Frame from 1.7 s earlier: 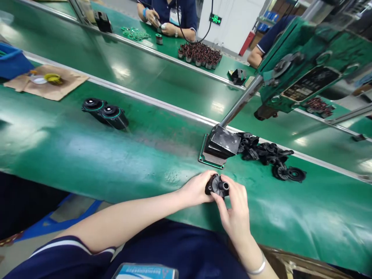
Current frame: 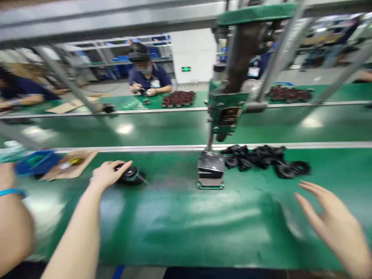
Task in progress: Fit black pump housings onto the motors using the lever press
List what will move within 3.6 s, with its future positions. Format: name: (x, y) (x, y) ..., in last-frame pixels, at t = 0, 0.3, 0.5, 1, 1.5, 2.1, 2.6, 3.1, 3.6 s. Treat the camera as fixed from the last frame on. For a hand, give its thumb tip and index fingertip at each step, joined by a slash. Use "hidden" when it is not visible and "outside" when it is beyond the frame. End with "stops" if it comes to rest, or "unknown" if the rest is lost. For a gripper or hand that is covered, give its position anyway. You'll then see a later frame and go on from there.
black motor with green seal: (133, 175) (133, 175) (133, 175) (201, 202) (214, 202) stops
black pump housing: hidden hidden (247, 164) (260, 206) (254, 212) (254, 211) (255, 210) (257, 208) (229, 200)
left hand: (134, 162)/(131, 164) (157, 172)/(154, 166) (169, 193)/(174, 169) (204, 219)/(208, 193) (215, 177)/(222, 155) (217, 172)/(220, 156) (219, 175)/(220, 154) (222, 203)/(223, 169) (222, 221)/(214, 191)
right hand: (296, 200)/(300, 187) (263, 177)/(261, 166) (249, 168)/(242, 164) (261, 211)/(263, 205) (251, 214)/(246, 202) (252, 212)/(247, 202) (251, 212)/(247, 202) (255, 213)/(252, 204) (231, 202)/(234, 196)

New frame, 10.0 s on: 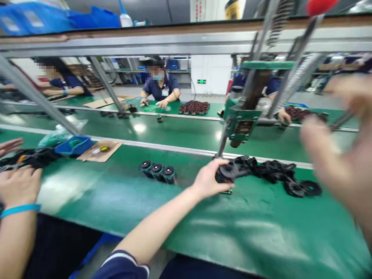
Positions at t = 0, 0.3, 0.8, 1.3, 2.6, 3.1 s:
black motor with green seal: (223, 176) (238, 215) (368, 217) hidden hidden hidden
black pump housing: (231, 170) (242, 210) outside hidden hidden hidden
black motor with green seal: (169, 175) (169, 175) (174, 174) (218, 202) (214, 204) (213, 203)
black pump housing: hidden hidden hidden (291, 200) (221, 200) (221, 201)
left hand: (233, 187)/(228, 165) (242, 234)/(238, 200) (173, 176)/(179, 168) (221, 216)/(218, 188) (223, 218)/(218, 192) (223, 216)/(218, 192)

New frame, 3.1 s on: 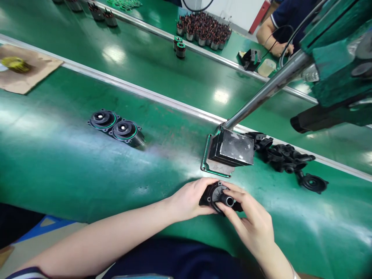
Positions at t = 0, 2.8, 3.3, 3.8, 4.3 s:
black motor with green seal: (210, 196) (310, 165) (327, 173) hidden outside
black pump housing: (224, 199) (320, 152) (323, 158) (306, 228) (267, 244)
left hand: (219, 214)/(219, 182) (259, 158)/(260, 125) (258, 160)/(259, 127) (243, 197)/(254, 170) (161, 171)/(179, 142)

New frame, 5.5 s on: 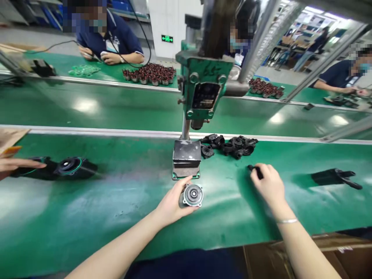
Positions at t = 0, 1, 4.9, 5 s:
black motor with green seal: (193, 195) (190, 197) (192, 146) (193, 146)
black pump housing: (256, 172) (202, 193) (195, 140) (197, 140)
left hand: (196, 208)/(192, 177) (195, 211)/(192, 183) (195, 156)/(192, 132) (195, 156)/(192, 132)
right hand: (253, 170)/(255, 166) (193, 198)/(199, 190) unknown

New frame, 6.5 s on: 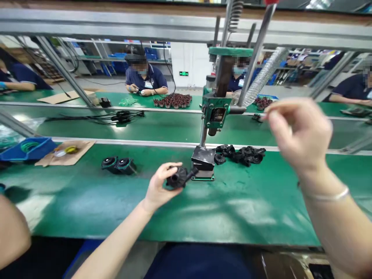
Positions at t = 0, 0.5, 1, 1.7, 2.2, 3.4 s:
black motor with green seal: (173, 181) (246, 195) (312, 183) stops
black pump housing: (183, 176) (248, 188) (276, 186) (327, 181) stops
black motor with green seal: (126, 166) (126, 166) (153, 179) (207, 194) (209, 193) (202, 194)
black pump housing: hidden hidden hidden (231, 187) (240, 195) (209, 189)
left hand: (186, 188)/(183, 175) (181, 202)/(182, 172) (156, 186)/(162, 169) (211, 208)/(204, 179) (211, 209)/(205, 180) (211, 207)/(206, 184)
right hand: (275, 123)/(271, 111) (228, 202)/(231, 184) unknown

